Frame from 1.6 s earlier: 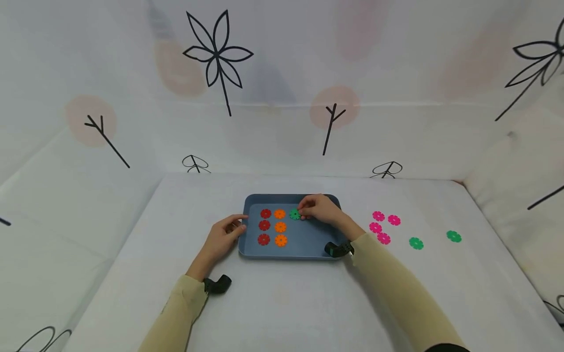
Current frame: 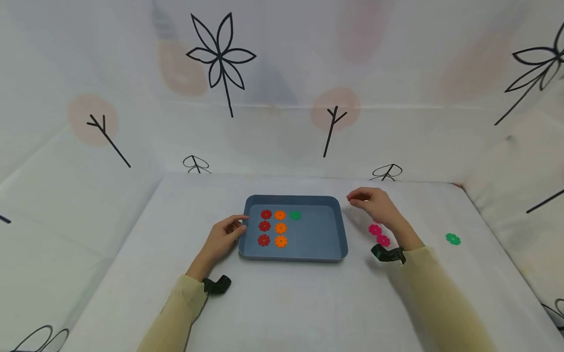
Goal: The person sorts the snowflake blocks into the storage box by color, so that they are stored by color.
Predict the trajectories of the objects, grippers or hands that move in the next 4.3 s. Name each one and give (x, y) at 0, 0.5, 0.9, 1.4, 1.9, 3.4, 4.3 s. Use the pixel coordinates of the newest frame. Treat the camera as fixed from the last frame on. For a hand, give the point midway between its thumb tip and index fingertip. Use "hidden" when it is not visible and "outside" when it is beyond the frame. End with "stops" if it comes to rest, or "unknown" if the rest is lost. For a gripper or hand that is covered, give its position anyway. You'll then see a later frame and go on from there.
green snowflake block: (453, 239) (453, 239) (453, 239) (453, 237) (453, 237) (442, 229) (385, 210)
right hand: (358, 200) (436, 218) (462, 233) (461, 237) (460, 238) (453, 224) (398, 208)

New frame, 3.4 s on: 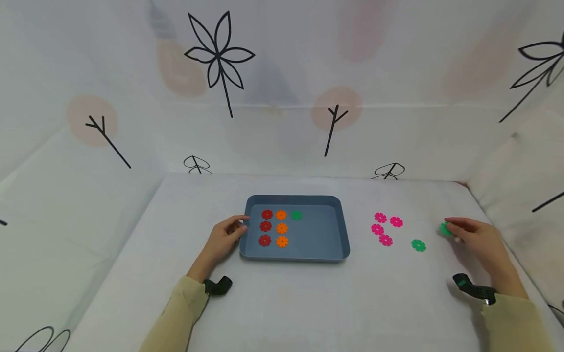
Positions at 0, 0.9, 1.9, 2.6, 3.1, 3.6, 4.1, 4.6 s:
green snowflake block: (446, 229) (387, 210) (326, 207) (302, 211) (303, 217) (303, 220) (302, 222) (298, 227)
right hand: (457, 223) (401, 208) (337, 205) (313, 208) (314, 213) (313, 217) (313, 219) (311, 222)

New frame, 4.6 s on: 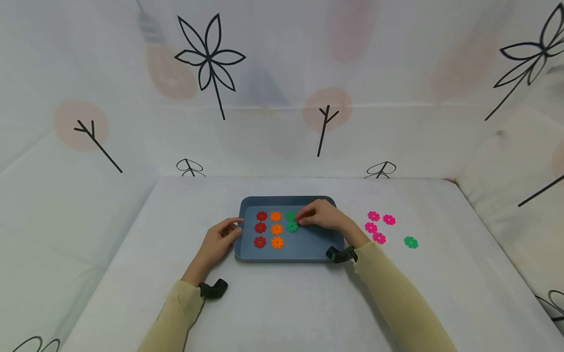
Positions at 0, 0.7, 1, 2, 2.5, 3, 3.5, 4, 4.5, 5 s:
green snowflake block: (411, 242) (411, 242) (411, 242) (411, 242) (411, 242) (411, 241) (411, 240) (413, 240) (411, 235) (388, 218)
right hand: (305, 222) (306, 213) (319, 203) (411, 220) (421, 239) (420, 240) (419, 242) (421, 237) (420, 226) (399, 214)

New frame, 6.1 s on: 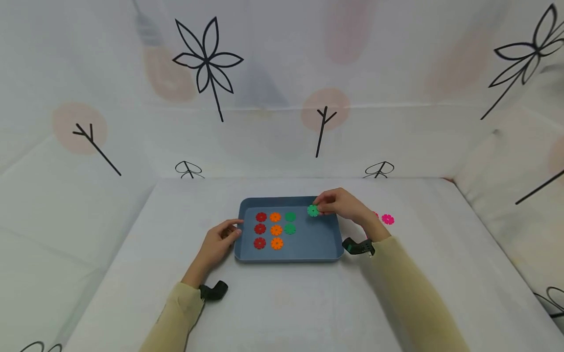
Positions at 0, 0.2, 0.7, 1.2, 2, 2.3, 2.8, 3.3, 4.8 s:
green snowflake block: (313, 210) (305, 213) (297, 223) (296, 234) (293, 243) stops
right hand: (324, 207) (316, 210) (308, 219) (305, 230) (302, 236) (304, 231) (333, 204) (385, 199) (396, 219)

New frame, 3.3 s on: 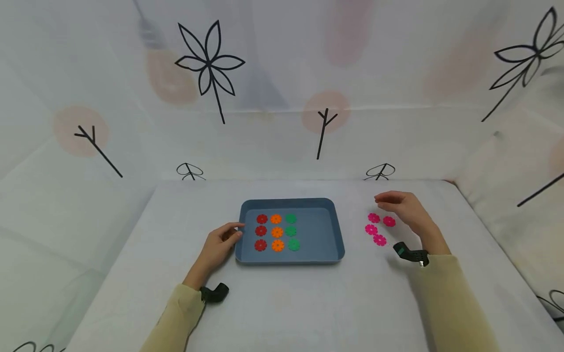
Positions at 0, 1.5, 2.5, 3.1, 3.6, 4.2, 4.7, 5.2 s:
pink snowflake block: (389, 221) (389, 220) (391, 220) (390, 217) (365, 202) (330, 202) (310, 206) (307, 210)
right hand: (386, 201) (397, 221) (401, 216) (399, 212) (377, 199) (340, 199) (320, 204) (317, 208)

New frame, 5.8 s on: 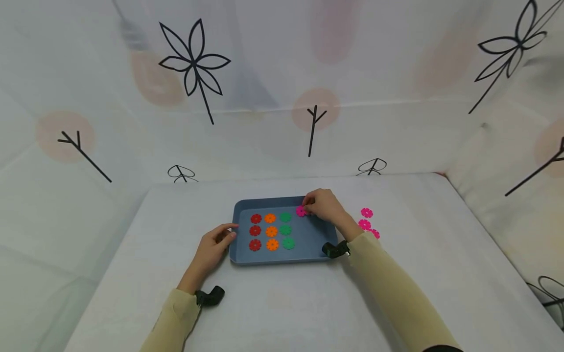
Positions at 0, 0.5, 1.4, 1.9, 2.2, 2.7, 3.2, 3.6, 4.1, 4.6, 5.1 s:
right hand: (312, 208) (312, 208) (321, 200) (357, 199) (376, 207) (378, 212) (375, 215) (375, 215) (379, 211) (383, 203) (375, 198)

